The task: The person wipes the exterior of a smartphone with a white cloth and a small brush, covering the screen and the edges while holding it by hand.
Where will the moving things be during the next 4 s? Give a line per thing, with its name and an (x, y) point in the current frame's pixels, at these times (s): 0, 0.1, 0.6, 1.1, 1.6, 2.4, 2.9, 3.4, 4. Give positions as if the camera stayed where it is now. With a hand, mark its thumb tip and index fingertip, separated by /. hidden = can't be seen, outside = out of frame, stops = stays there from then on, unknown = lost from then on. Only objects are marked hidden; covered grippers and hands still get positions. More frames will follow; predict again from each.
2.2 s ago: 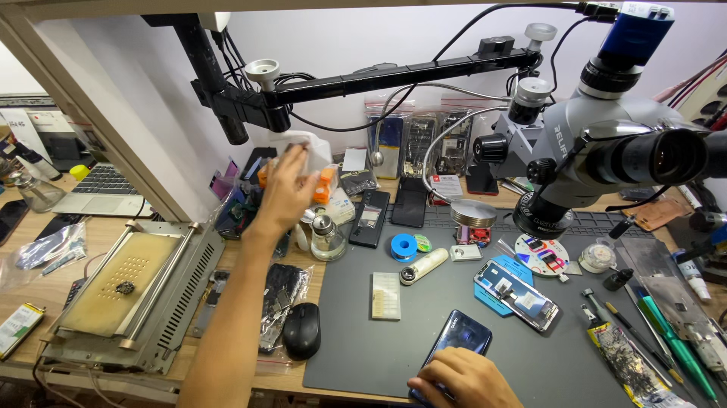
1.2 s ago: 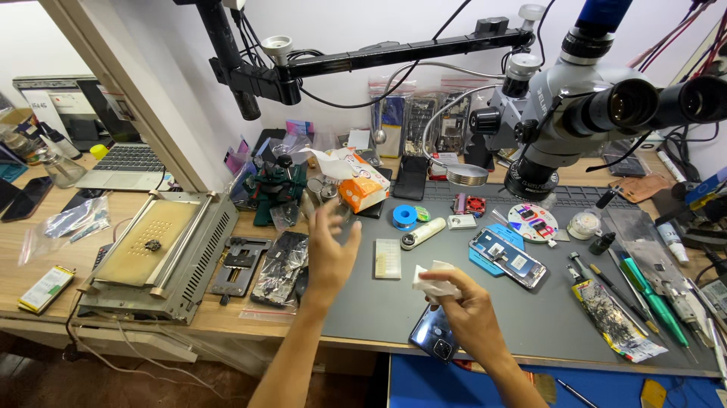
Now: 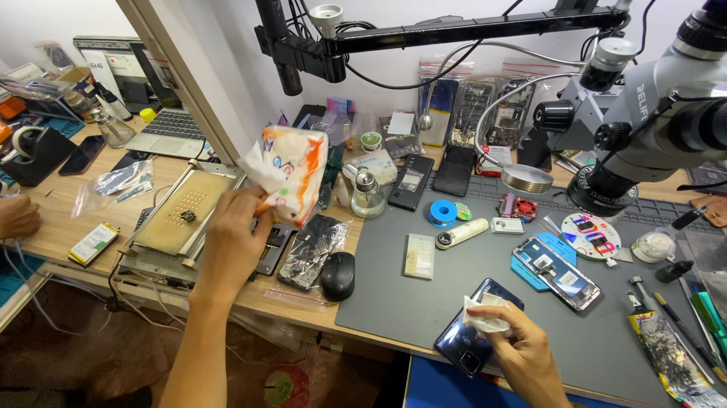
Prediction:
white tissue cloth: (485, 314) (485, 315) (434, 280) (366, 163) (358, 172) (353, 177) (439, 229) (491, 327) (497, 314)
orange and white tissue pack: (291, 172) (284, 196) (279, 229) (271, 226) (266, 231) stops
left hand: (275, 217)/(266, 209) (266, 237)/(257, 226) (292, 253)/(269, 231) (279, 250)/(256, 233) (297, 256)/(267, 229) (358, 304)/(355, 281) (432, 343)/(434, 327) (473, 376)/(464, 328) (473, 377)/(456, 324)
right hand: (487, 326)/(468, 314) (488, 326)/(468, 315) (439, 287)/(424, 271) (376, 170)/(374, 163) (371, 192)/(355, 179) (375, 197)/(354, 179) (455, 244)/(440, 223) (504, 360)/(485, 335) (483, 366)/(487, 317)

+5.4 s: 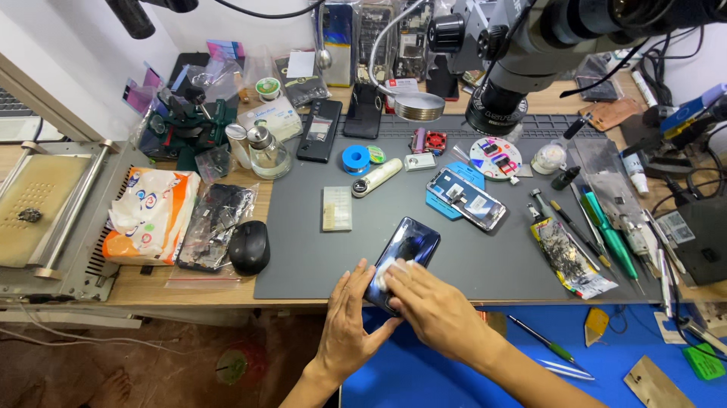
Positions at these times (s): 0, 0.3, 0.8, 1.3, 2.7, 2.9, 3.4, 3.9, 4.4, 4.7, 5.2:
white tissue cloth: (387, 275) (394, 275) (388, 276) (378, 262) (400, 221) (390, 233) (382, 280) (404, 276) (394, 278) (381, 255) (393, 276)
left hand: (400, 317)/(372, 272) (397, 315)/(371, 272) (397, 311)/(371, 271) (394, 316)/(363, 272) (400, 318)/(361, 270) (400, 317)/(362, 270) (398, 317)/(371, 272) (398, 316)/(375, 269) (396, 314)/(373, 268) (395, 317)/(358, 263) (387, 312)/(363, 266)
right hand: (393, 302)/(384, 279) (388, 312)/(390, 277) (388, 311)/(383, 283) (376, 310)/(374, 264) (389, 275)/(392, 226) (388, 286)/(383, 240) (383, 341)/(374, 287) (384, 345)/(391, 281) (379, 332)/(389, 271) (379, 307)/(376, 261) (394, 314)/(387, 281)

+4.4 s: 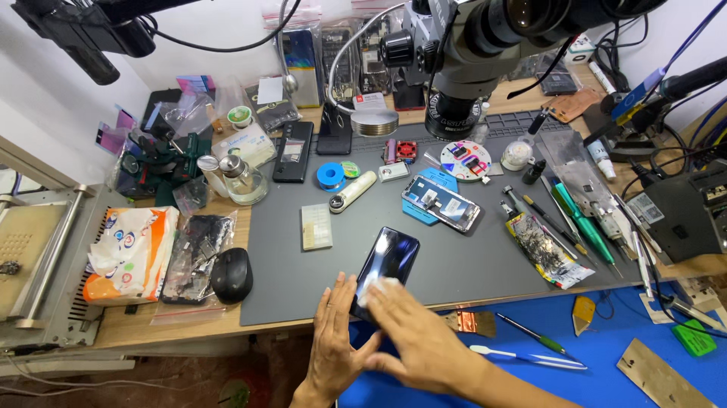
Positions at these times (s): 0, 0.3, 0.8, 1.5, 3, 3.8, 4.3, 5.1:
white tissue cloth: (376, 291) (361, 270) (375, 289) (382, 289) (383, 268) (353, 270) (351, 288) (406, 233)
left hand: (383, 326)/(353, 284) (383, 330)/(339, 280) (374, 326)/(344, 282) (377, 328)/(346, 281) (377, 329)/(335, 278) (387, 340)/(334, 277) (369, 342)/(338, 281) (367, 341)/(347, 280)
right hand: (366, 347)/(371, 285) (365, 322)/(357, 276) (379, 327)/(369, 295) (385, 325)/(378, 291) (376, 317)/(368, 274) (362, 328)/(350, 277) (355, 341)/(341, 294) (387, 299)/(393, 247)

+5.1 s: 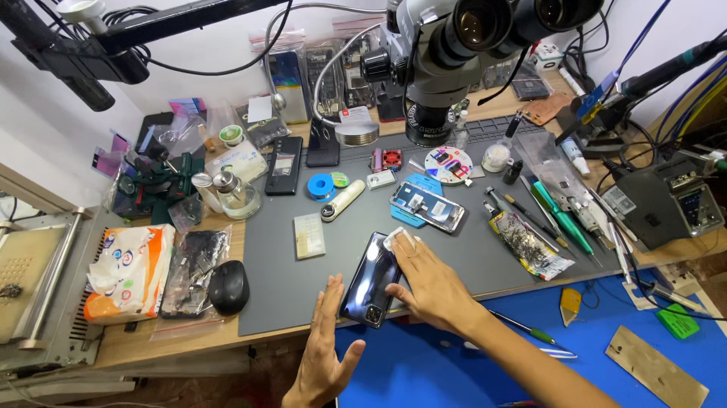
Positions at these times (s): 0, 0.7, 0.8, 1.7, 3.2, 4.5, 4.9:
dark blue smartphone: (374, 279) (374, 279) (374, 279) (374, 279) (374, 279) (390, 270) (405, 272)
white tissue cloth: (395, 238) (342, 301) (356, 264) (388, 323) (361, 255) (446, 289) (443, 299)
left hand: (362, 343)/(340, 286) (332, 325)/(331, 283) (325, 326)/(327, 285) (339, 323)/(348, 288) (316, 306)/(325, 288) (392, 290)/(357, 264) (394, 277)/(369, 269)
right hand: (380, 303)/(383, 253) (349, 358)/(337, 304) (357, 312)/(351, 265) (408, 347)/(386, 336) (362, 297)/(355, 259) (460, 288)/(458, 280) (450, 306)/(448, 286)

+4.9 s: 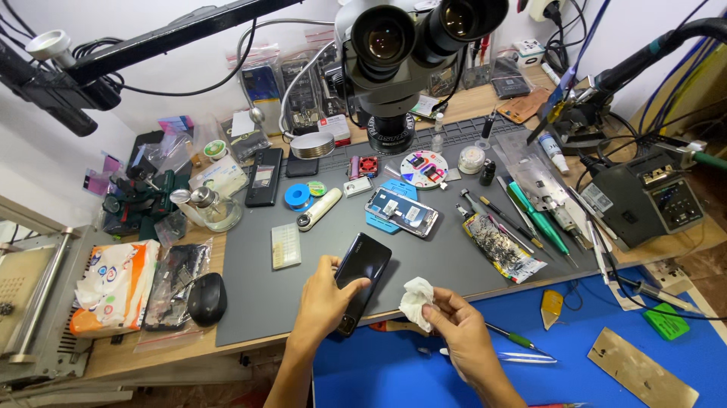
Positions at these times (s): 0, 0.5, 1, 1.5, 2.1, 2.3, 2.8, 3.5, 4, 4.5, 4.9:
dark blue smartphone: (359, 278) (342, 316) (333, 351) (334, 341) (325, 372) (322, 372) (312, 382) (319, 341) (332, 352) (348, 332) (314, 330)
white tissue cloth: (417, 301) (342, 315) (351, 288) (390, 251) (332, 293) (330, 301) (313, 313) (383, 277) (329, 316) (364, 283) (384, 263)
left hand: (365, 281)/(342, 274) (345, 294)/(366, 275) (345, 314)/(369, 283) (319, 310)/(357, 291) (297, 311)/(369, 306) (294, 315)/(369, 306) (262, 381)/(280, 309) (317, 297)/(353, 304) (352, 301)/(362, 313) (354, 303)/(376, 290) (315, 293)/(338, 277)
right hand: (423, 309)/(423, 288) (365, 336)/(337, 318) (372, 312)/(345, 296) (411, 266)/(385, 248) (340, 358)/(324, 306) (340, 378)/(325, 302) (334, 343)/(308, 316) (402, 292)/(385, 271) (350, 330)/(324, 316) outside (395, 267)/(382, 250)

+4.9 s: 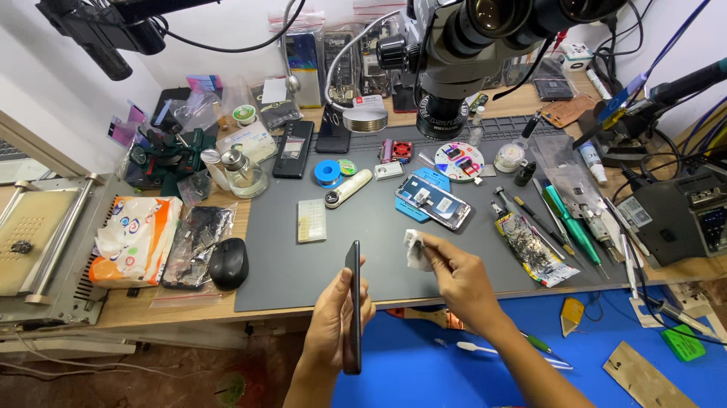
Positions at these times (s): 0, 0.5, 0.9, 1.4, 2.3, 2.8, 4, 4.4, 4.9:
dark blue smartphone: (353, 307) (335, 273) (325, 266) (327, 281) (322, 280) (348, 283) (361, 282) (359, 283) (364, 291)
white tissue cloth: (416, 249) (373, 316) (414, 291) (368, 278) (355, 323) (400, 338) (404, 308) (403, 309) (405, 256)
left hand: (346, 271)/(366, 258) (326, 242)/(315, 237) (285, 245)/(325, 224) (320, 264)/(303, 239) (305, 256)/(303, 239) (325, 278)/(321, 240) (329, 270)/(383, 274) (326, 272)/(385, 281) (342, 277)/(384, 265)
right hand: (427, 255)/(415, 236) (377, 317)/(369, 288) (425, 290)/(417, 277) (365, 329)/(373, 279) (370, 354)/(359, 330) (400, 310)/(397, 324) (402, 288)/(385, 270) (400, 286)/(383, 275) (417, 268)/(406, 248)

